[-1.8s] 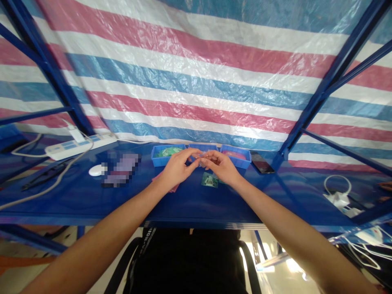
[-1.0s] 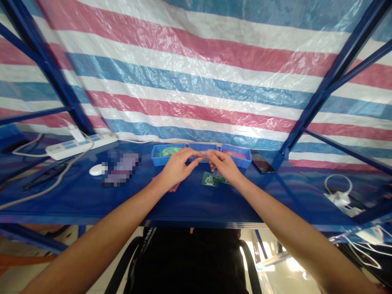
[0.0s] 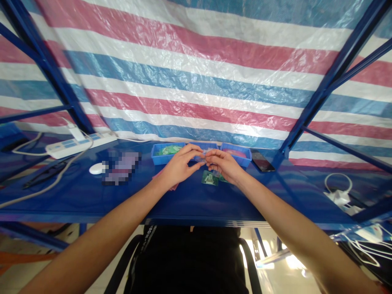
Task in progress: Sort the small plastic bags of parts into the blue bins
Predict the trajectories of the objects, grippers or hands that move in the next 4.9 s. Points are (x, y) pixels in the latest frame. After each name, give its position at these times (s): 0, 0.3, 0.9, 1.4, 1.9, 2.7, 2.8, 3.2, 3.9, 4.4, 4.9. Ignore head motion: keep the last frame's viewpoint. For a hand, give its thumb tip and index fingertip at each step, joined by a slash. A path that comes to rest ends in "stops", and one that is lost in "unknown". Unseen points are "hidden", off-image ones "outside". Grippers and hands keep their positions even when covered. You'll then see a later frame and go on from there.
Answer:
green bag of parts: (210, 178) (210, 178) (210, 178) (210, 178) (210, 178) (210, 178) (211, 179) (205, 172) (203, 157) stops
left hand: (204, 164)/(206, 157) (203, 159)/(203, 158) (202, 160)/(204, 149) (202, 160)/(203, 157) (202, 160)/(204, 152) (208, 186)/(212, 173) (208, 185)/(211, 176) (203, 177)/(206, 173) (203, 162)/(200, 148) (205, 167)/(208, 155) (202, 160)/(204, 155)
right hand: (207, 159)/(207, 156) (206, 155)/(205, 159) (206, 159)/(209, 154) (206, 156)/(206, 154) (203, 161)/(204, 160) (208, 160)/(205, 149) (207, 162)/(203, 152) (207, 160)/(205, 161) (205, 162)/(205, 153) (206, 160)/(206, 147) (207, 156)/(204, 154)

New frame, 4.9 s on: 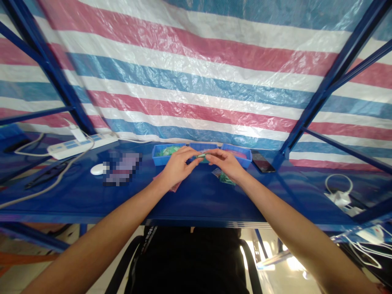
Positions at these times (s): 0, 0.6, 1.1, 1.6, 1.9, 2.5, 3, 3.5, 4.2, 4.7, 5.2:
green bag of parts: (203, 156) (206, 160) (206, 157) (204, 154) (205, 158) (206, 158) (204, 159) (201, 152) (180, 154) (170, 151) (170, 151)
left hand: (202, 160)/(205, 156) (204, 164)/(206, 159) (203, 161)/(204, 153) (201, 158)/(202, 155) (201, 159)/(201, 147) (201, 160)/(205, 157) (205, 167)/(209, 155) (192, 154)/(200, 151) (189, 154)/(188, 155) (196, 172)/(197, 171) (197, 164)/(199, 162)
right hand: (207, 157)/(205, 155) (209, 155)/(207, 155) (208, 156)/(213, 163) (214, 147)/(210, 157) (209, 155)/(210, 150) (209, 154)/(205, 155) (209, 154)/(212, 161) (211, 152)/(208, 158) (203, 161)/(204, 165) stops

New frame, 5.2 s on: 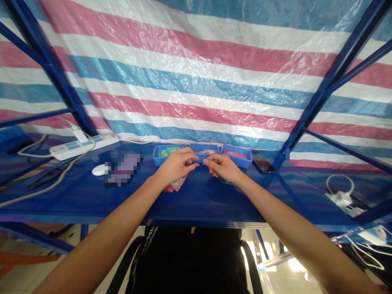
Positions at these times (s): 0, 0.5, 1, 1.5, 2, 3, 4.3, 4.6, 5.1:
pink bag of parts: (178, 182) (176, 186) (185, 176) (193, 171) (202, 158) (202, 158) (200, 157) (208, 162) (218, 150)
left hand: (198, 164)/(200, 162) (198, 172)/(201, 171) (200, 159)/(202, 158) (201, 158)/(204, 151) (200, 159)/(193, 138) (202, 162)/(203, 160) (199, 160)/(199, 159) (202, 166)/(206, 149) (196, 155)/(197, 142)
right hand: (204, 161)/(206, 166) (203, 163)/(205, 167) (203, 167)/(200, 168) (202, 168)/(198, 167) (209, 158)/(213, 154) (208, 158)/(205, 159) (208, 156)/(210, 153) (207, 162)/(207, 154) (220, 147)/(221, 147)

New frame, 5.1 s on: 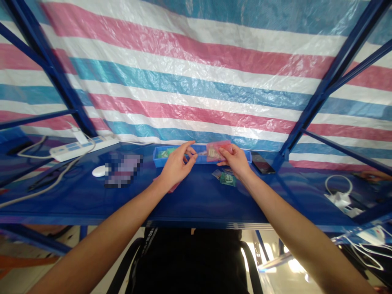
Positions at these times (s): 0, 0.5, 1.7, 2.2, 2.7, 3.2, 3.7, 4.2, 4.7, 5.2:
pink bag of parts: (218, 152) (232, 149) (231, 153) (237, 154) stops
green bag of parts: (227, 179) (227, 179) (227, 179) (227, 179) (217, 182) (212, 181) stops
small clear bag of parts: hidden (227, 171) (227, 171) (227, 171) (215, 171) (203, 171) (203, 171) (203, 159) stops
small clear bag of parts: (217, 174) (217, 174) (217, 174) (217, 174) (207, 174) (206, 174) (204, 174) stops
left hand: (196, 156)/(197, 143) (198, 158)/(200, 146) (199, 159)/(201, 154) (197, 160)/(201, 158) (197, 162)/(201, 161) (201, 174)/(205, 167) (201, 173)/(205, 167) (202, 166)/(205, 157) (202, 167)/(204, 154) (199, 168)/(202, 154)
right hand: (220, 148)/(221, 149) (239, 146)/(237, 138) (236, 147)/(239, 150) (223, 155)/(228, 160) (209, 180)/(210, 171) (206, 175)/(205, 170) (209, 173)/(203, 170) (205, 167)/(205, 159) (205, 170)/(203, 158) (202, 170)/(201, 156)

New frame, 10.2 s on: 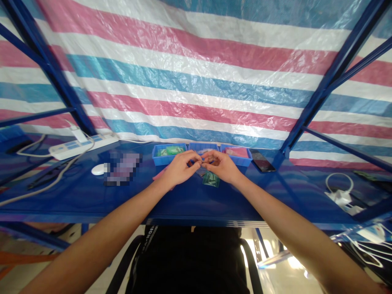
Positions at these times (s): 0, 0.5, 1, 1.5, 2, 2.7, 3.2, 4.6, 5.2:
left hand: (201, 163)/(203, 165) (200, 161)/(203, 163) (202, 163)/(203, 158) (202, 162)/(206, 153) (204, 161)/(205, 159) (203, 162)/(199, 158) (199, 158)/(196, 148) (202, 163)/(207, 154) (202, 165)/(204, 154)
right hand: (202, 166)/(202, 159) (204, 161)/(203, 159) (204, 165)/(203, 160) (204, 164)/(204, 162) (207, 160)/(208, 156) (206, 157)/(204, 156) (204, 160)/(201, 159) (205, 163)/(203, 161) (207, 169)/(201, 159)

